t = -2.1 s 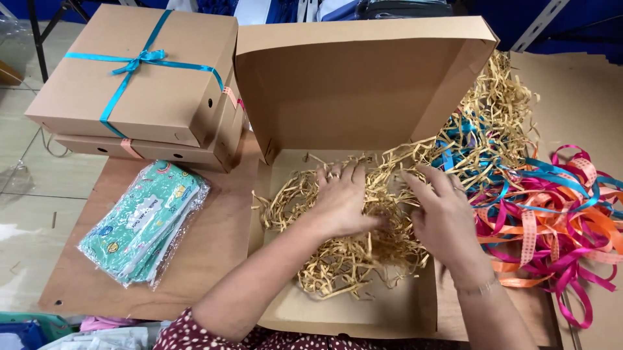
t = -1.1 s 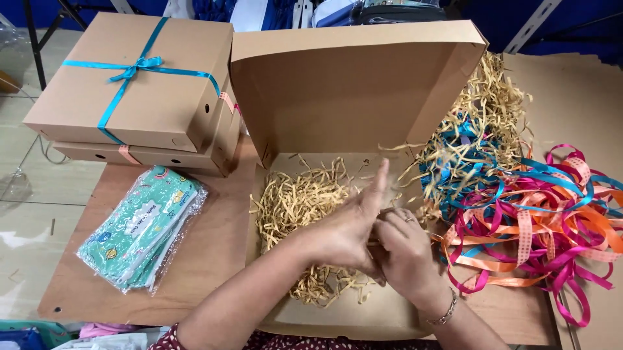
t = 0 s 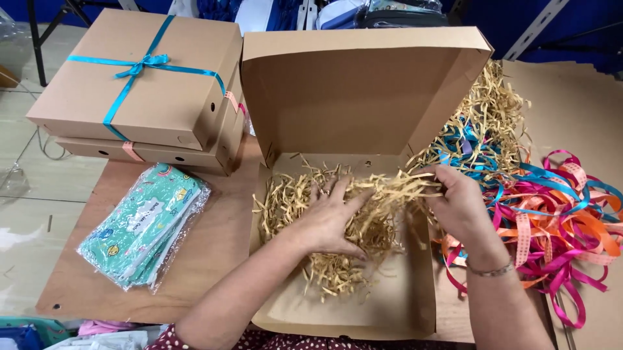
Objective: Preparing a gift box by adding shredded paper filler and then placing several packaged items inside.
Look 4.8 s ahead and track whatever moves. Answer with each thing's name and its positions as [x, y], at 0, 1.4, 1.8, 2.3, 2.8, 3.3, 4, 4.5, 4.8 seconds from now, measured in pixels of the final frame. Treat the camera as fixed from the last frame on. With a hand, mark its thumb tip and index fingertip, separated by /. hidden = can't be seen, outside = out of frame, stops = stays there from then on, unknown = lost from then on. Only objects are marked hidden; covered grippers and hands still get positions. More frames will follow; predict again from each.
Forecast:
bunch of tan shredded paper filler: [336, 224] [320, 236] [322, 234] [326, 232] [326, 229] [326, 230] [323, 234] [324, 240] [330, 231]
small tuft of shredded paper: [414, 185] [567, 69] hidden hidden hidden hidden hidden hidden hidden
left hand: [364, 261]/[368, 187] [322, 235]/[361, 214] [368, 236]/[367, 184] [349, 242]/[348, 200] [351, 238]/[349, 201] [352, 240]/[349, 199] [354, 240]/[354, 195] [322, 203]/[315, 181] [309, 246]/[308, 204]
right hand: [420, 197]/[415, 187] [581, 74]/[577, 67] [441, 146]/[457, 144] [435, 160]/[435, 155] [478, 133]/[482, 120] [453, 161]/[456, 164] [440, 163]/[438, 149] [341, 238]/[365, 199] [371, 230]/[374, 207]

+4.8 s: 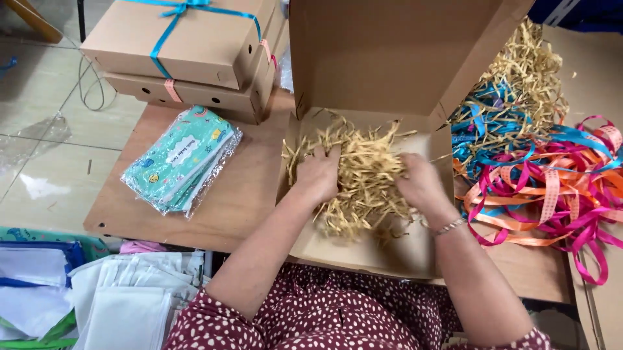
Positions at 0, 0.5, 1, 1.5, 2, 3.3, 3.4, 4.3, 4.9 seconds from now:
bunch of tan shredded paper filler: [354, 180] [367, 183] [366, 179] [367, 176] [361, 176] [368, 198] [367, 197] [374, 191] [371, 197]
left hand: [335, 189]/[336, 151] [352, 188]/[350, 149] [380, 203]/[381, 169] [380, 203]/[382, 168] [353, 191]/[355, 181] [341, 204]/[360, 169] [343, 187]/[361, 158] [334, 163]/[333, 140] [335, 170]/[341, 163]
right hand: [395, 184]/[399, 162] [457, 178]/[449, 157] [500, 148]/[489, 129] [500, 159]/[496, 141] [382, 207]/[378, 182] [407, 152]/[405, 139] [404, 152]/[402, 142] [379, 222]/[374, 187] [372, 170]/[375, 151]

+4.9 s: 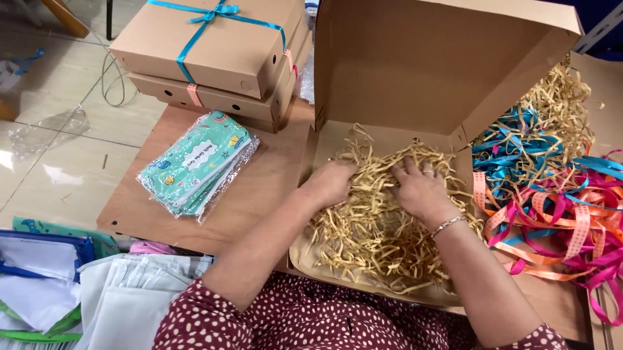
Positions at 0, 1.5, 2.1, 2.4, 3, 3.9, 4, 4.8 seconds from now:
bunch of tan shredded paper filler: [385, 216] [382, 198] [380, 203] [379, 208] [383, 209] [386, 212] stops
left hand: [350, 186]/[356, 179] [390, 253]/[390, 199] [344, 243]/[346, 255] [371, 238]/[364, 231] [342, 234]/[344, 228] [314, 217]/[334, 181] [315, 218]/[330, 182] [345, 232]/[355, 200]
right hand: [387, 189]/[391, 170] [414, 227]/[429, 198] [412, 265]/[423, 275] [427, 255]/[442, 260] [401, 278]/[402, 278] [333, 278]/[338, 276] [345, 272]/[342, 266] [427, 184]/[428, 180]

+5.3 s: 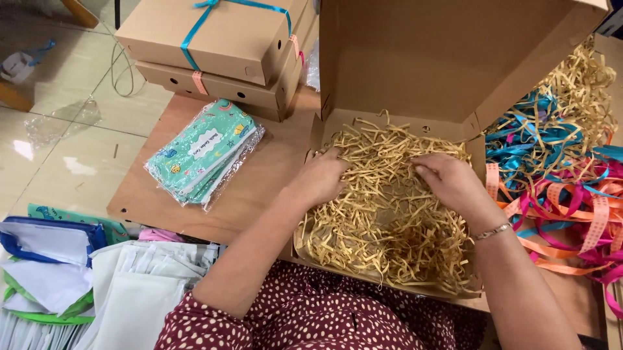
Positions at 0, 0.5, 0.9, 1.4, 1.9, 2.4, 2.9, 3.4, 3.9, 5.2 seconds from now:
bunch of tan shredded paper filler: [387, 204] [394, 202] [395, 207] [393, 203] [396, 202] [391, 197] [392, 197] [391, 195] [390, 192] [379, 194]
left hand: [345, 186]/[347, 172] [407, 157]/[401, 129] [398, 149]/[372, 139] [399, 177]/[374, 141] [403, 202]/[388, 145] [368, 238]/[378, 171] [366, 263]/[390, 195] [370, 269]/[402, 211] [372, 260]/[398, 204] [208, 146]/[180, 138]
right hand: [422, 167]/[416, 159] [431, 174]/[442, 156] [433, 180]/[442, 162] [416, 152]/[438, 132] [450, 176]/[462, 159] [430, 246]/[426, 233] [420, 276]/[423, 280] [427, 272]/[444, 275] [416, 275]/[418, 278] [308, 196]/[302, 198]

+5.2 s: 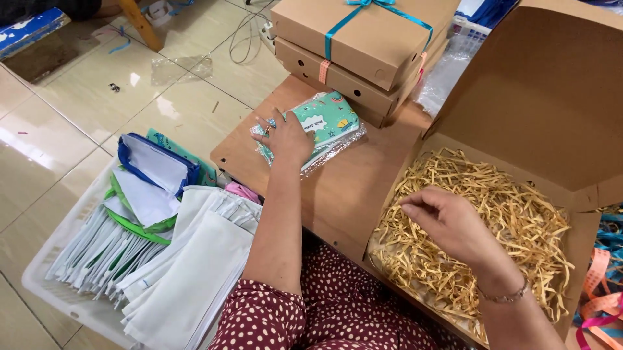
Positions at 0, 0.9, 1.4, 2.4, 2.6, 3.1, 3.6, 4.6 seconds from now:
green patterned pouch in plastic wrap: [310, 126] [328, 138] [341, 141] [551, 260] [543, 299] [515, 292] [511, 292] [532, 290]
left hand: [311, 133]/[289, 118] [316, 125]/[298, 124] [317, 127]/[310, 124] [417, 170]/[407, 143] [511, 251]/[494, 210] [500, 328]/[505, 281] [493, 323]/[507, 275] [332, 149]/[309, 136]
right hand: [410, 211]/[400, 211] [337, 155]/[349, 152] [353, 146]/[361, 147] [592, 262]/[607, 259] [586, 301]/[597, 300] [543, 305]/[579, 294] [535, 304]/[554, 295] [417, 209]/[426, 196]

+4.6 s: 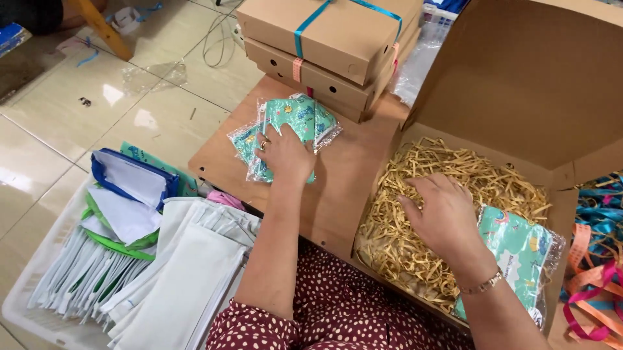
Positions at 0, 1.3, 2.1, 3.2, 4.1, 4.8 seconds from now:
green patterned pouch in plastic wrap: [287, 138] [366, 146] [473, 254] [469, 260] [462, 250] [462, 250]
green patterned pouch in plastic wrap: [247, 142] [247, 142] [247, 142] [247, 142] [283, 133] [290, 133]
left hand: [313, 145]/[288, 134] [330, 124]/[334, 126] [436, 242]/[452, 196] [435, 261]/[425, 221] [301, 139]/[289, 130] [275, 141]/[266, 138]
right hand: [401, 199]/[409, 185] [391, 155]/[393, 158] [495, 264]/[511, 245] [499, 279]/[509, 261] [407, 208]/[409, 193] [319, 152]/[327, 144]

